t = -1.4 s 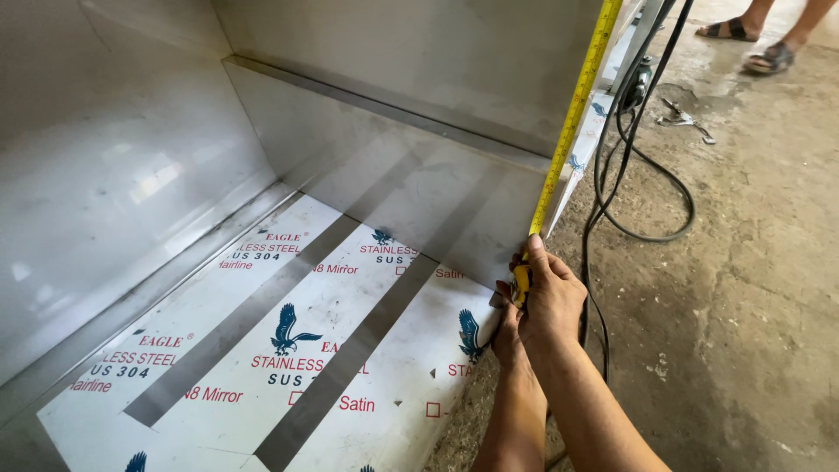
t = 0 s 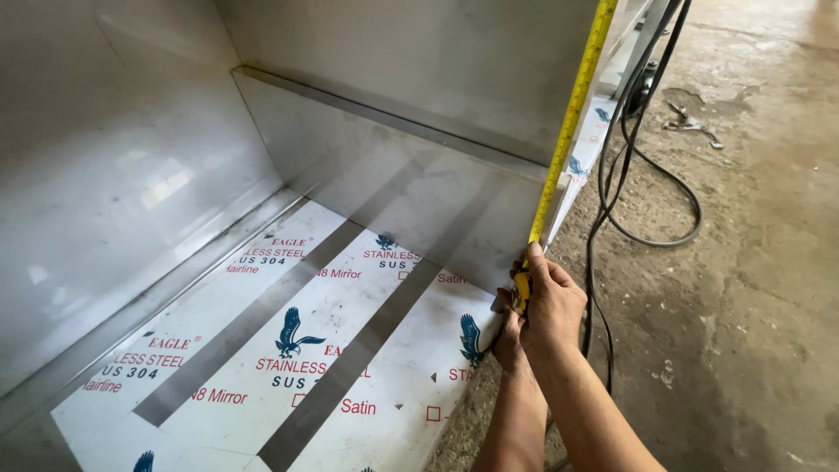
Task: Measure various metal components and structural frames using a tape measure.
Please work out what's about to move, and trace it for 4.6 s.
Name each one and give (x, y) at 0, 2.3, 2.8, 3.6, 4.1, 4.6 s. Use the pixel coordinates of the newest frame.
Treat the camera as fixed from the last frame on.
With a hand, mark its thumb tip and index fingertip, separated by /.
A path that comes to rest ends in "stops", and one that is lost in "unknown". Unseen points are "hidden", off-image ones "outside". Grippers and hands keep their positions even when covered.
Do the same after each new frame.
yellow tape measure: (522, 286) outside outside outside outside outside
left hand: (493, 304)/(505, 285) outside outside/(709, 400) outside outside outside
right hand: (536, 247)/(521, 258) outside unknown

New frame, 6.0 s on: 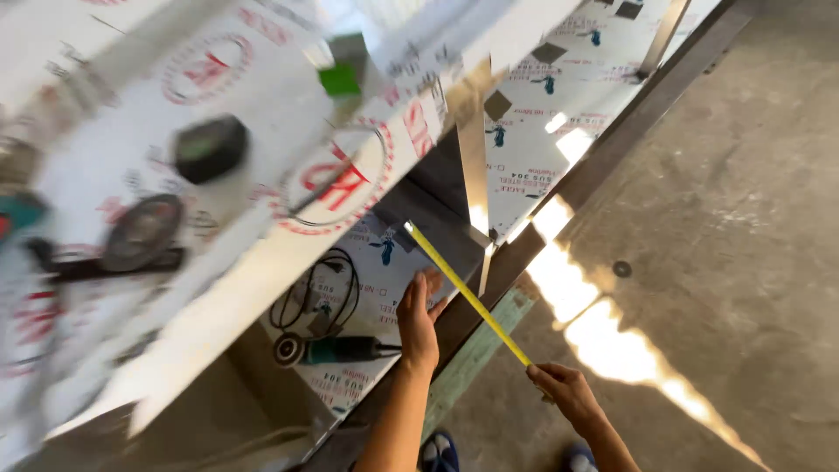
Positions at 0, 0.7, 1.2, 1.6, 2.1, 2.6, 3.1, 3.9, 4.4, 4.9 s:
yellow tape measure: (537, 375) (483, 318) (466, 288) (471, 290) (473, 282) stops
rectangular stainless steel tray: (433, 233) (401, 212) (406, 228) (411, 225) (417, 223) (413, 219) (407, 221) stops
left hand: (423, 277)/(433, 270) (438, 233)/(418, 214) (457, 246)/(463, 236) (461, 240)/(468, 225) (461, 236)/(468, 226) (459, 232)/(459, 230) (457, 234)/(452, 246) (456, 240)/(459, 235) (458, 242)/(459, 235) (462, 250)/(456, 225)
right hand: (533, 370)/(530, 372) (477, 309)/(473, 311) (464, 278)/(458, 279) (468, 280)/(463, 280) (469, 272)/(463, 278) stops

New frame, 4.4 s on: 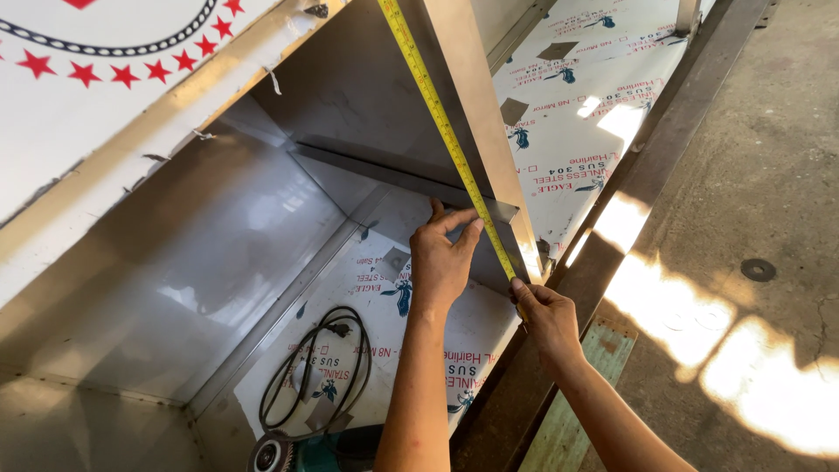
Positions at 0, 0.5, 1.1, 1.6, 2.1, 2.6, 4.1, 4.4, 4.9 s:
yellow tape measure: (522, 298) (521, 301) (519, 307) (520, 308) (528, 312) stops
left hand: (479, 222)/(480, 216) (489, 235)/(473, 205) (534, 235)/(454, 193) (530, 232)/(465, 194) (527, 228)/(461, 193) stops

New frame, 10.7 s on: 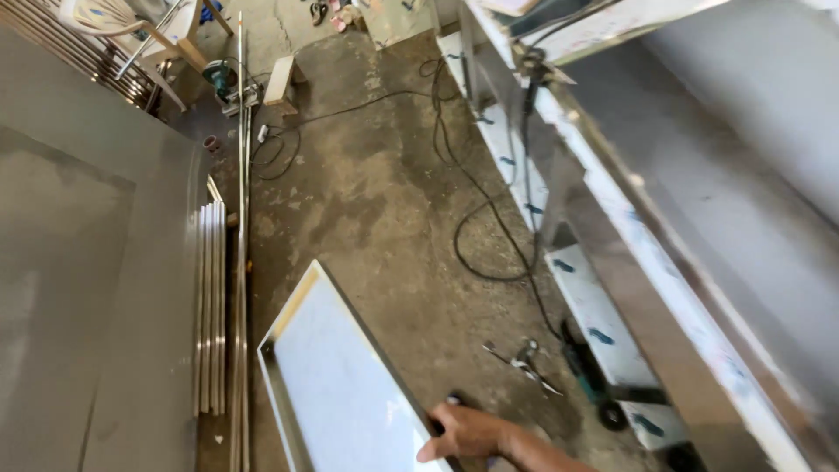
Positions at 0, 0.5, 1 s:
rectangular stainless steel tray: (343, 387) (311, 189) (343, 127)
right hand: (427, 453)/(423, 432) (370, 205)/(378, 225) (361, 95)/(375, 118)

